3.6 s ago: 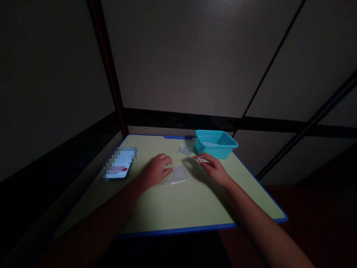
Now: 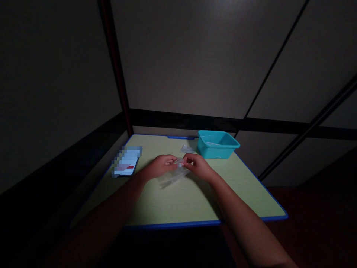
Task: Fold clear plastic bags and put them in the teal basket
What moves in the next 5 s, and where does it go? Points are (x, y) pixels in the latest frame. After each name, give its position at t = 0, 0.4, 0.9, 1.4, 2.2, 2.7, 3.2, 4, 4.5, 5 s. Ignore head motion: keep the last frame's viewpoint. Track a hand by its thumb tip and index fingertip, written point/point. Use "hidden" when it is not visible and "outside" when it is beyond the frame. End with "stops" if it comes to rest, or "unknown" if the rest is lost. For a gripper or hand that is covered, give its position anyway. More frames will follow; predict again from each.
folded clear plastic bag: (175, 170) (179, 177) (180, 176) (182, 175) (194, 175) (242, 180) (254, 154) (216, 131) (212, 143) (214, 148)
left hand: (181, 166)/(180, 165) (181, 169)/(180, 174) (183, 173)/(184, 177) (183, 177)/(187, 179) (183, 165)/(184, 172) (201, 134)/(194, 133) (206, 137)/(202, 133) (225, 125)/(223, 126) (212, 141)/(214, 140) (211, 145)/(213, 141)
right hand: (181, 164)/(184, 166) (185, 159)/(186, 161) (186, 158)/(186, 160) (187, 157)/(188, 159) (198, 159)/(201, 163) (253, 168)/(252, 176) (261, 141)/(261, 147) (225, 116)/(226, 121) (221, 136)/(221, 135) (220, 138)/(216, 139)

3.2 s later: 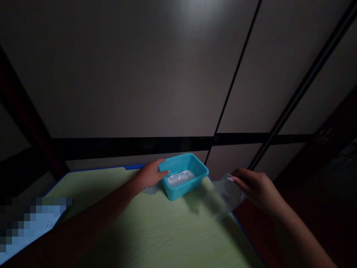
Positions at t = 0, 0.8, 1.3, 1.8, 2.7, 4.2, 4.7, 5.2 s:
folded clear plastic bag: (224, 196) (180, 161) (180, 173) (182, 178) stops
left hand: (169, 170)/(167, 162) (189, 156)/(189, 154) (179, 171)/(183, 168) (178, 177)/(182, 169) (178, 182)/(179, 178) (175, 185)/(180, 190) (171, 189)/(173, 195) unknown
right hand: (229, 179)/(232, 184) (189, 142)/(192, 147) (190, 162)/(190, 160) (189, 165)/(186, 166) (191, 177)/(185, 179) (186, 185)/(185, 184) (186, 187)/(184, 184) (185, 187)/(184, 181)

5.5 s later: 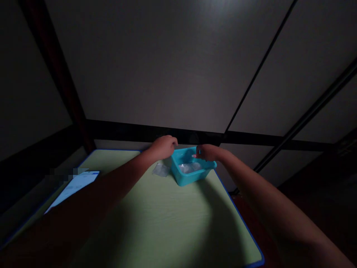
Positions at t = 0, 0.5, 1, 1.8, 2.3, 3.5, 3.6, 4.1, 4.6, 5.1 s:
clear plastic glove: (161, 170) (164, 173) (151, 186) (143, 187) (132, 203) (142, 210) (142, 207) (150, 194) (139, 198) (136, 183)
left hand: (171, 148)/(176, 149) (168, 176)/(164, 171) (146, 170)/(144, 175) (140, 180)/(140, 178) (142, 187)/(148, 179) (145, 196)/(148, 186) (142, 191)/(144, 187) (118, 168)/(132, 178) (138, 180)/(144, 181) (119, 169)/(129, 165)
right hand: (193, 157)/(196, 157) (191, 180)/(191, 176) (162, 186)/(162, 185) (152, 187)/(149, 184) (152, 190)/(146, 185) (153, 183)/(149, 190) (156, 181)/(153, 191) (171, 169)/(161, 175) (160, 182)/(151, 174) (170, 171)/(159, 172)

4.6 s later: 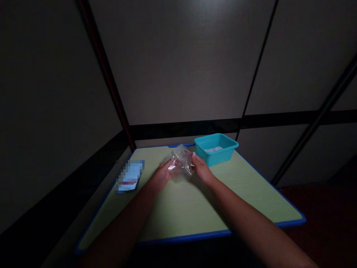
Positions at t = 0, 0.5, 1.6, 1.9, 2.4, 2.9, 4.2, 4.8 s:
clear plastic glove: (180, 162) (175, 154) (184, 176) (184, 174) (180, 173) (180, 175) (181, 178) (186, 174)
left hand: (174, 159)/(178, 160) (159, 153)/(165, 151) (182, 163)/(185, 161) (183, 163)/(186, 160) (172, 155)/(177, 158) (176, 157)/(181, 161) (172, 156)/(181, 159) (179, 164)/(178, 166)
right hand: (192, 154)/(183, 153) (197, 149)/(188, 152) (187, 165)/(182, 158) (190, 162)/(186, 157) (181, 170)/(182, 153) (186, 163)/(181, 156) (188, 161)/(186, 164) (194, 152)/(194, 159)

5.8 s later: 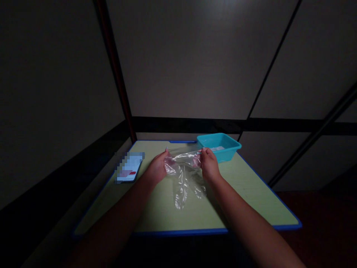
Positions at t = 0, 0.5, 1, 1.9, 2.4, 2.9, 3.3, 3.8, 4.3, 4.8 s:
clear plastic glove: (184, 170) (181, 177) (185, 178) (189, 179) (184, 167) (184, 166) (184, 165) (185, 166) (184, 167) (186, 173)
left hand: (169, 148)/(169, 156) (174, 150)/(172, 159) (184, 163)/(180, 165) (185, 165)/(183, 170) (168, 147)/(167, 160) (167, 146)/(166, 155) (162, 145)/(163, 157) (184, 163)/(182, 164) (182, 159)/(183, 163) (183, 168)/(186, 165)
right hand: (201, 147)/(202, 153) (188, 155)/(188, 161) (196, 149)/(195, 156) (197, 149)/(198, 157) (205, 147)/(203, 152) (206, 148)/(204, 151) (207, 148)/(205, 148) (199, 150)/(196, 152) (196, 150)/(194, 151) (192, 155)/(195, 162)

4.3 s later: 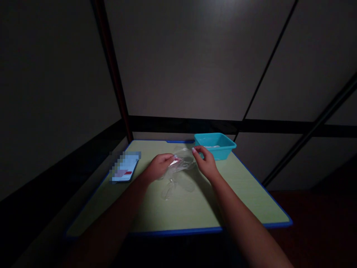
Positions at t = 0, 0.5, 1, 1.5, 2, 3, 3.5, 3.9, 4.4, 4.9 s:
clear plastic glove: (180, 167) (182, 173) (182, 169) (180, 163) (176, 158) (177, 169) (181, 171) (175, 170) stops
left hand: (179, 159)/(180, 163) (180, 169)/(183, 165) (171, 169)/(171, 167) (161, 156)/(160, 155) (153, 141)/(153, 145) (158, 162)/(158, 153) (176, 165)/(181, 158) (171, 179)/(174, 166) (170, 181)/(173, 166) (171, 174)/(174, 164)
right hand: (193, 151)/(191, 152) (188, 155)/(191, 162) (200, 146)/(200, 154) (200, 147)/(200, 155) (196, 148)/(196, 157) (195, 160)/(196, 164) (195, 163)/(201, 161) (180, 168)/(185, 169) (177, 174)/(185, 176) (175, 188)/(182, 182)

